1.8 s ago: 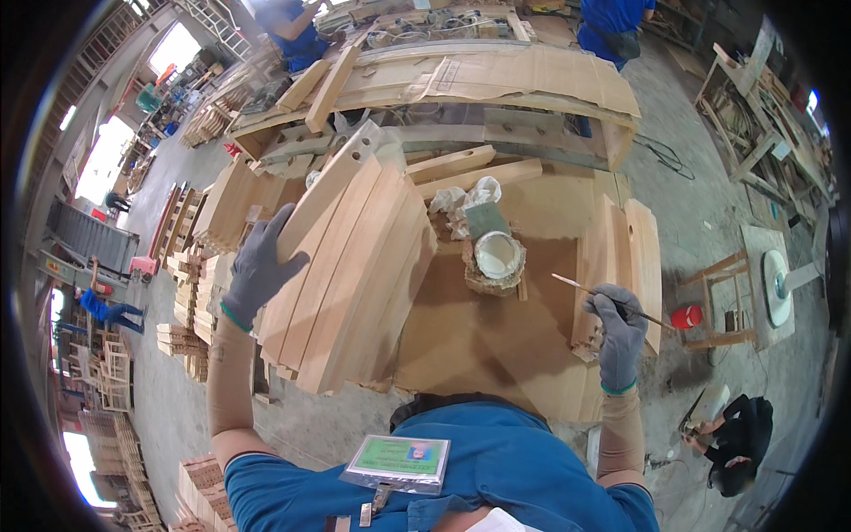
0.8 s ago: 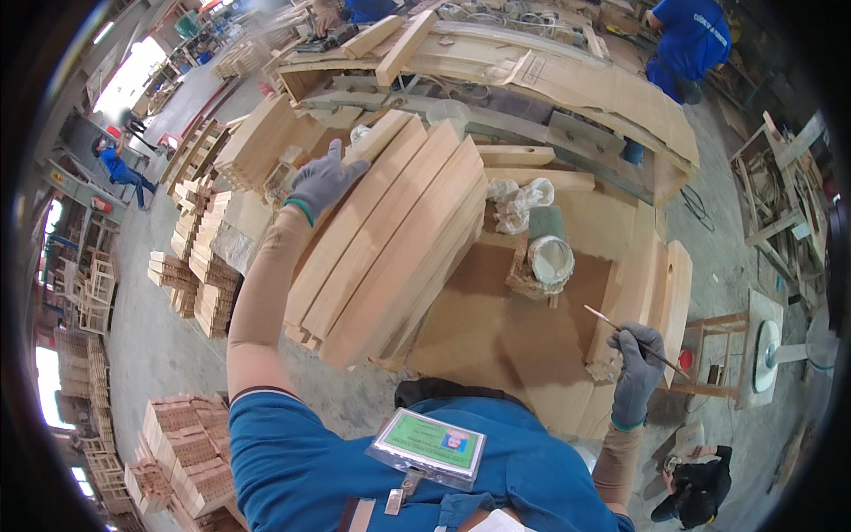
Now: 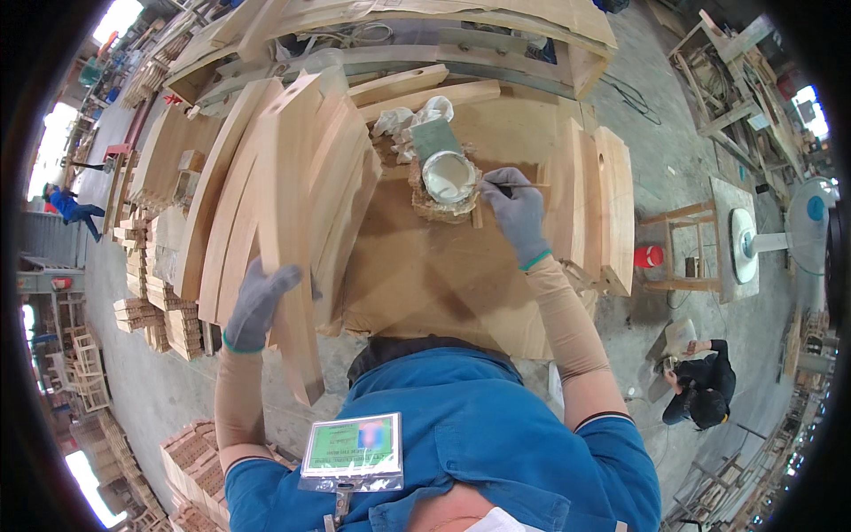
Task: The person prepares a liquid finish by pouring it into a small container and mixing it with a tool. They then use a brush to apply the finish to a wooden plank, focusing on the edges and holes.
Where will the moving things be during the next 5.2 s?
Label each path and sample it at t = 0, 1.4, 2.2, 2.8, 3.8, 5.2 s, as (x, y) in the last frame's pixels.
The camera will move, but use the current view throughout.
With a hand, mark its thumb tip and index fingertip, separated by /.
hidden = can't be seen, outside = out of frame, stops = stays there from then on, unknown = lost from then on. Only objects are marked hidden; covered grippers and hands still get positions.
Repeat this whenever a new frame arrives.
thin wooden-handled brush: (505, 185) (497, 196) (517, 201) (514, 209) (507, 157) (553, 289)
curved wooden plank with holes: (286, 239) (365, 269) (384, 262) (387, 277) (390, 287) (400, 282)
left hand: (295, 267)/(308, 257) (364, 306)/(359, 276) (377, 307)/(371, 272) (378, 327)/(371, 284) (379, 336)/(370, 287) (388, 347)/(388, 286)
right hand: (484, 187)/(487, 183) (477, 192)/(480, 191) (522, 182)/(514, 195) (511, 208)/(519, 205) (452, 189)/(473, 189) (520, 275)/(547, 284)

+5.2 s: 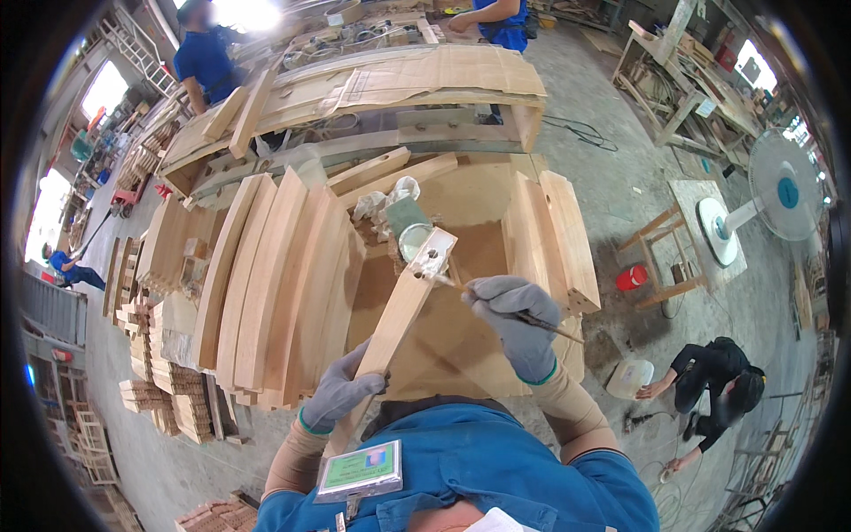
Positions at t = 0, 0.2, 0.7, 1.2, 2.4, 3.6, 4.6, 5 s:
thin wooden-handled brush: (508, 309) (516, 279) (527, 272) (463, 241) (594, 256) (458, 246) (471, 264) (466, 275)
curved wooden plank with holes: (390, 332) (396, 334) (403, 321) (416, 152) (479, 69) stops
wooden plank with holes: (569, 239) (569, 239) (569, 239) (569, 239) (566, 228) (359, 343) (377, 335) (373, 342)
left hand: (386, 382)/(381, 339) (388, 389)/(383, 340) (393, 378)/(387, 331) (427, 151)/(426, 135) (406, 281)/(397, 249) (365, 363)/(365, 340) (381, 365)/(381, 329) (382, 371)/(380, 331)
right hand: (479, 304)/(501, 305) (497, 283)/(513, 284) (510, 262)/(519, 261) (429, 268)/(459, 211) (555, 268)/(589, 243) (462, 244)/(459, 242) (468, 259)/(469, 259) (461, 278)/(471, 269)

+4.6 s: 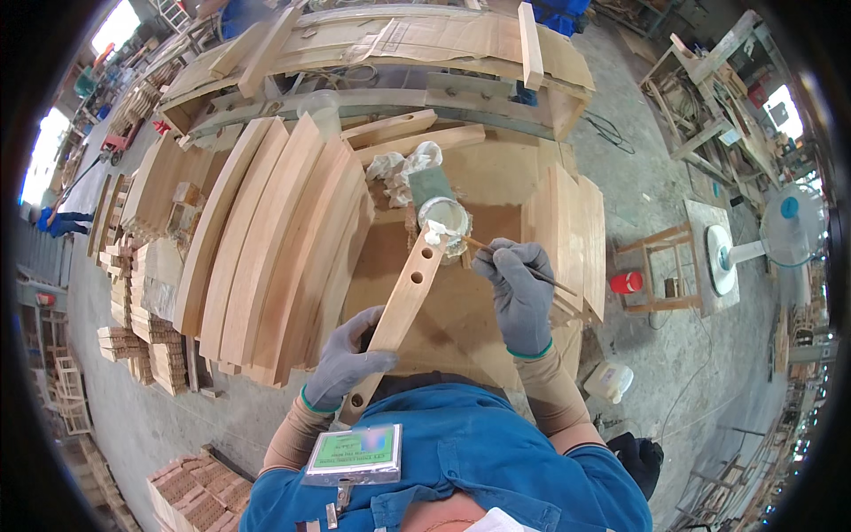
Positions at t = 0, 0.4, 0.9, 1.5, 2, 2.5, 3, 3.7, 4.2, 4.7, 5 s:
thin wooden-handled brush: (512, 262) (507, 274) (506, 270) (536, 203) (516, 196) (541, 253) (549, 252) (592, 122) (568, 47) (578, 198) (453, 325)
wooden plank with holes: (395, 326) (390, 336) (391, 329) (399, 330) (406, 328) (398, 310) (425, 291) (574, 85) (552, 46) (525, 35) (525, 35)
left hand: (397, 360)/(396, 315) (399, 369)/(396, 319) (395, 362)/(393, 316) (400, 362)/(392, 312) (403, 363)/(399, 312) (394, 346)/(402, 300) (410, 335)/(419, 283) (451, 125)/(455, 108) (380, 146)/(388, 135) (388, 265)/(373, 238) (317, 375)/(290, 357)
right hand: (509, 256)/(511, 255) (500, 276)/(515, 270) (506, 265)/(512, 265) (482, 225)/(500, 229) (473, 221)/(495, 225) (531, 255)/(551, 256) (533, 250)/(544, 249) (561, 120)/(586, 101) (546, 43)/(566, 49) (555, 181)/(550, 173) (423, 296)/(419, 273)

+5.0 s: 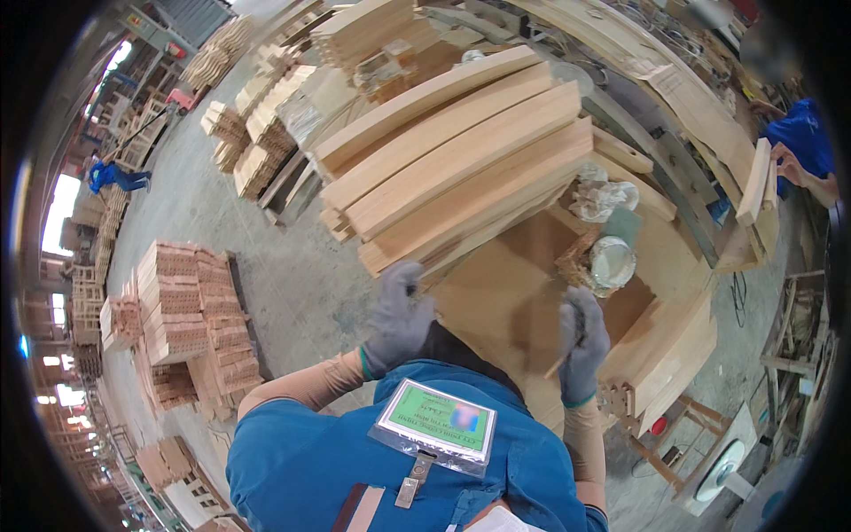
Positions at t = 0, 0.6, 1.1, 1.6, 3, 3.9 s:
thin wooden-handled brush: (569, 351) (515, 309) (472, 276) (451, 266) (649, 306) (680, 321)
curved wooden plank with holes: (423, 101) (423, 101) (423, 101) (447, 84) (491, 290) (499, 300)
curved wooden plank: (481, 197) (497, 210) (505, 221) (492, 187) stops
left hand: (426, 296)/(417, 263) (390, 273)/(393, 274) (494, 235)/(512, 216) (462, 94)/(452, 68) (459, 336)/(471, 279) (458, 345)/(474, 289)
right hand: (568, 310)/(580, 289) (457, 252)/(467, 239) (461, 258)/(474, 253) (442, 244)/(441, 236) (660, 308)/(656, 308) (636, 313)/(643, 320)

